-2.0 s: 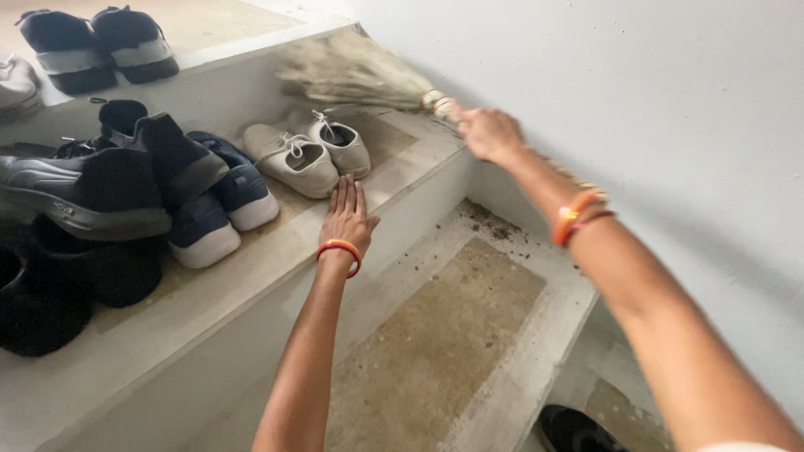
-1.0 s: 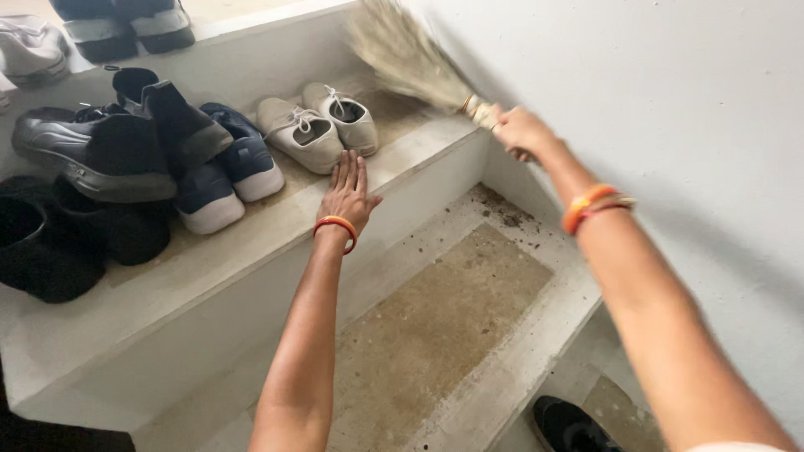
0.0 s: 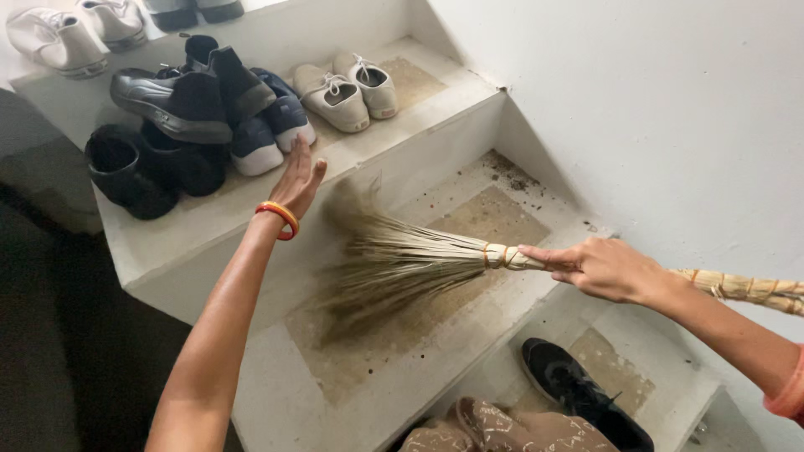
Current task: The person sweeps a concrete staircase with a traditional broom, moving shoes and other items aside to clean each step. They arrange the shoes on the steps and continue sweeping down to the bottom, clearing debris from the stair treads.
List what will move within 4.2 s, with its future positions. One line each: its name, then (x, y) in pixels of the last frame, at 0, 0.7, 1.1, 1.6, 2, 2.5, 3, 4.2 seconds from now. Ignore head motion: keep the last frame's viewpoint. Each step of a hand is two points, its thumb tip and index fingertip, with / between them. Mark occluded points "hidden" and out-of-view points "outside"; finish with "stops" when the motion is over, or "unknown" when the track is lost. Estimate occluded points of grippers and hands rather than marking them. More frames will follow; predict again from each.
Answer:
straw hand broom: (484, 256) (504, 170) (361, 106) (367, 94) (462, 170) (537, 275) (551, 250) (484, 263)
left hand: (324, 162)/(301, 136) (353, 189)/(324, 151) (322, 203)/(305, 163) (327, 186)/(326, 174) (326, 181)/(323, 164) (437, 221)/(435, 201) (439, 304)/(429, 259) (371, 330)/(345, 281)
right hand: (549, 275)/(523, 252) (530, 230)/(531, 204) (349, 109)/(352, 116) (352, 94)/(354, 99) (471, 181)/(460, 192) (545, 292)/(541, 312) (579, 287)/(598, 299) (514, 316)/(528, 319)

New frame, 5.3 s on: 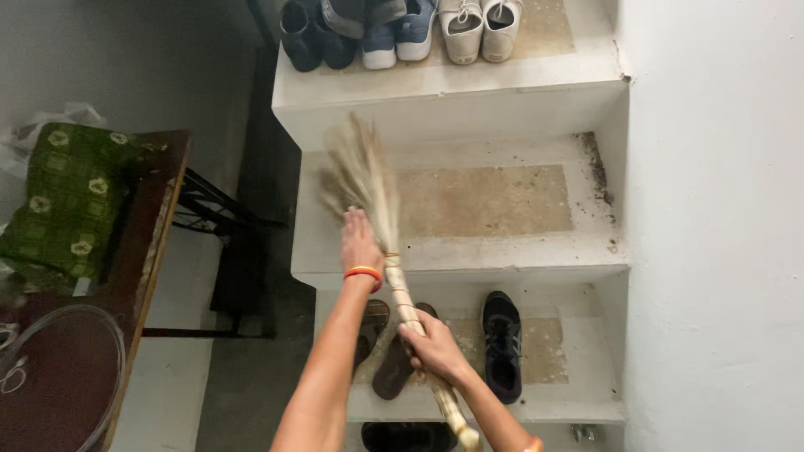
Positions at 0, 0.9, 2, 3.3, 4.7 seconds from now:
straw hand broom: (391, 257) (355, 228) (526, 191) (562, 260) (537, 236)
left hand: (372, 240)/(358, 211) (354, 210)/(338, 184) (450, 219)/(440, 188) (464, 227)/(460, 197) (473, 233)/(475, 199)
right hand: (400, 325)/(397, 316) (375, 269)/(376, 262) (526, 230)/(523, 232) (548, 281)/(537, 282) (503, 247)/(501, 255)

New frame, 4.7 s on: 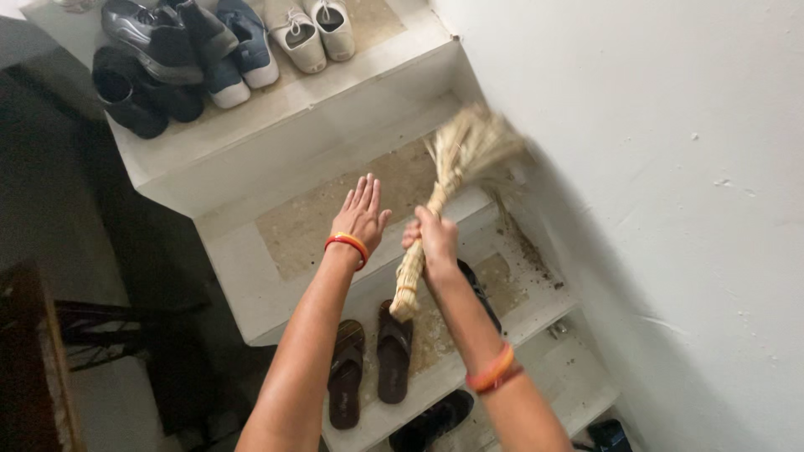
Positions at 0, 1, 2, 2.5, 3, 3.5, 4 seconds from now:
straw hand broom: (443, 188) (418, 253) (470, 270) (528, 284) (531, 294) (538, 319) (510, 318)
left hand: (388, 211)/(375, 180) (332, 248)/(312, 221) (355, 277)/(339, 247) (318, 325)/(303, 296) (360, 320)/(345, 291) (355, 317)/(337, 287) (362, 322)/(346, 287)
right hand: (420, 212)/(421, 219) (383, 314)/(386, 316) (470, 296)/(468, 283) (507, 305)/(511, 302) (520, 327)/(520, 324) (539, 349)/(536, 336) (509, 365)/(518, 342)

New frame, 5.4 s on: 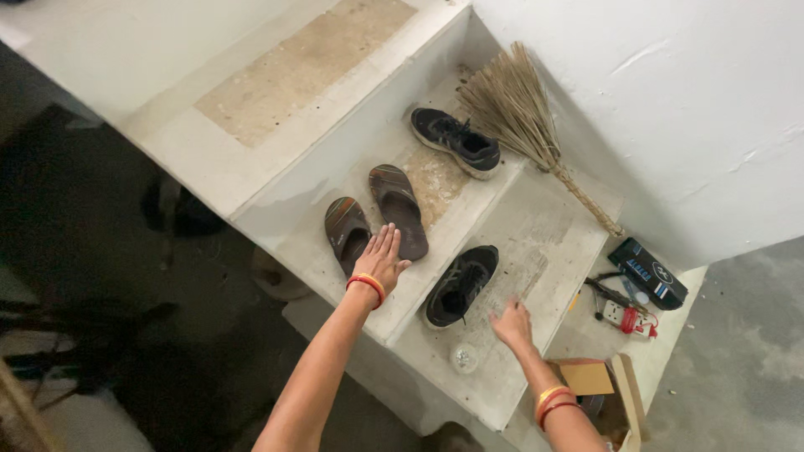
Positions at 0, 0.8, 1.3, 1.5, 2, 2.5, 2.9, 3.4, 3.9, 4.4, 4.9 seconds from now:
black running shoe: (455, 141) (455, 141) (455, 141) (442, 148) (368, 82) (276, 51) (288, 46) (322, 54) stops
black running shoe: (460, 286) (497, 221) (418, 174) (423, 174) (370, 115) (273, 83) (292, 81) stops
brown flip-flop: (348, 234) (348, 234) (348, 234) (348, 234) (348, 234) (348, 234) (348, 234) (348, 234) (381, 232) (261, 185) (239, 153)
brown flip-flop: (398, 210) (398, 210) (398, 210) (398, 210) (398, 210) (398, 210) (398, 210) (392, 202) (411, 204) (287, 137) (264, 116)
left hand: (409, 261)/(396, 229) (426, 212)/(415, 184) (406, 195)/(394, 169) (400, 194)/(389, 166) (305, 153)/(268, 109) (275, 160)/(261, 92) (266, 164)/(261, 93) (326, 126)/(328, 97) (332, 172)/(336, 137) (213, 99)/(190, 80) (228, 102)/(216, 82)
right hand: (489, 313)/(517, 291) (519, 258)/(518, 237) (453, 182)/(459, 170) (460, 182)/(464, 175) (428, 127)/(434, 118) (312, 74)/(326, 72) (330, 66)/(365, 56) (391, 184)/(397, 174) (389, 209)/(403, 199) (264, 146)/(275, 138) (245, 125)/(242, 116)

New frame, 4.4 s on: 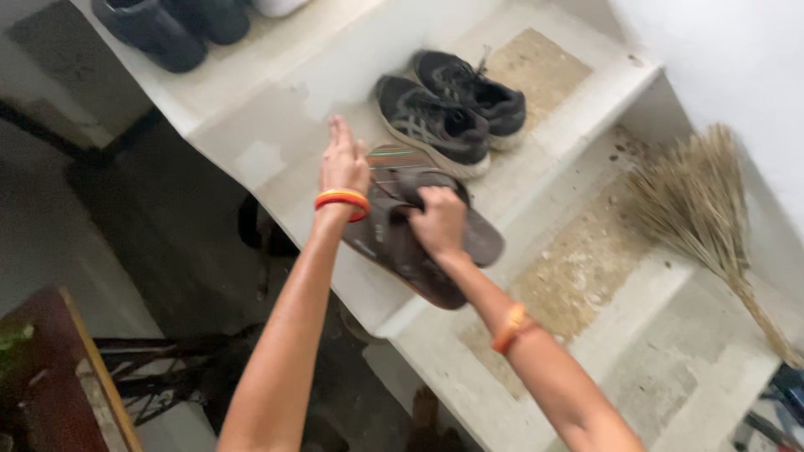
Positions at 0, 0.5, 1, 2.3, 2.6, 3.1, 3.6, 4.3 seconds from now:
straw hand broom: (722, 257) (722, 257) (722, 257) (712, 304) (736, 313) (582, 351) (604, 324) (573, 236)
brown flip-flop: (396, 257) (361, 194) (379, 176) stops
brown flip-flop: (433, 201) (397, 155) (386, 147) stops
left hand: (359, 143)/(337, 115) (364, 136)/(354, 109) (531, 205)/(534, 175) (580, 277)/(577, 259) (567, 274)/(577, 256) (509, 194)/(516, 155) (503, 205)/(512, 165) (509, 171)/(539, 151)
right hand: (405, 208)/(419, 200) (374, 161)/(373, 151) (507, 210)/(528, 190) (697, 332)/(704, 340) (729, 324)/(708, 336) (569, 369)/(572, 387) (579, 340)/(577, 362) (554, 241)/(549, 255)

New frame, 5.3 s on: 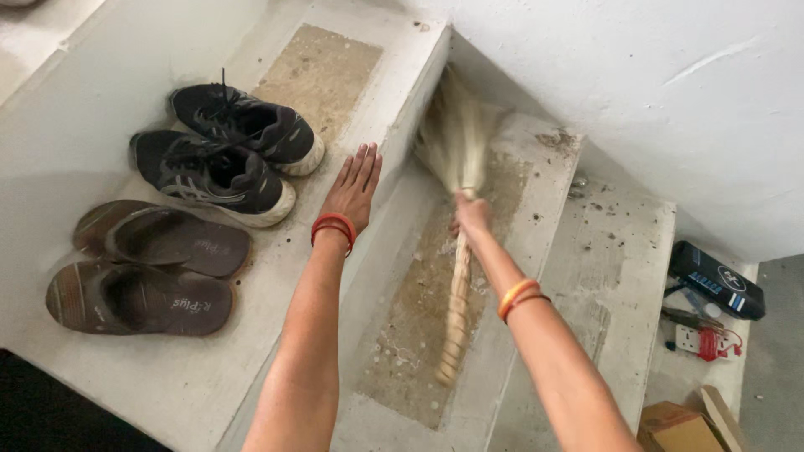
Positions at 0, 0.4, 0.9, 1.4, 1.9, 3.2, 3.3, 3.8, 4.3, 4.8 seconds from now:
straw hand broom: (466, 191) (503, 213) (457, 206) (452, 214) (452, 277) (415, 428) (477, 438) outside (606, 426) (567, 325)
left hand: (356, 191)/(376, 153) (359, 199)/(381, 158) (359, 204)/(393, 177) (367, 201)/(390, 170) (364, 205)/(393, 179) (280, 337)/(297, 298) (277, 335)/(296, 296) (279, 325)/(293, 290) (299, 283)/(308, 253) (325, 286)/(330, 244)
right hand: (452, 190)/(451, 211) (495, 213)/(492, 229) (453, 207)/(454, 224) (443, 217)/(445, 239) (442, 284)/(436, 313) (419, 443)/outside (469, 445)/outside outside (592, 446)/outside (550, 330)/(543, 356)

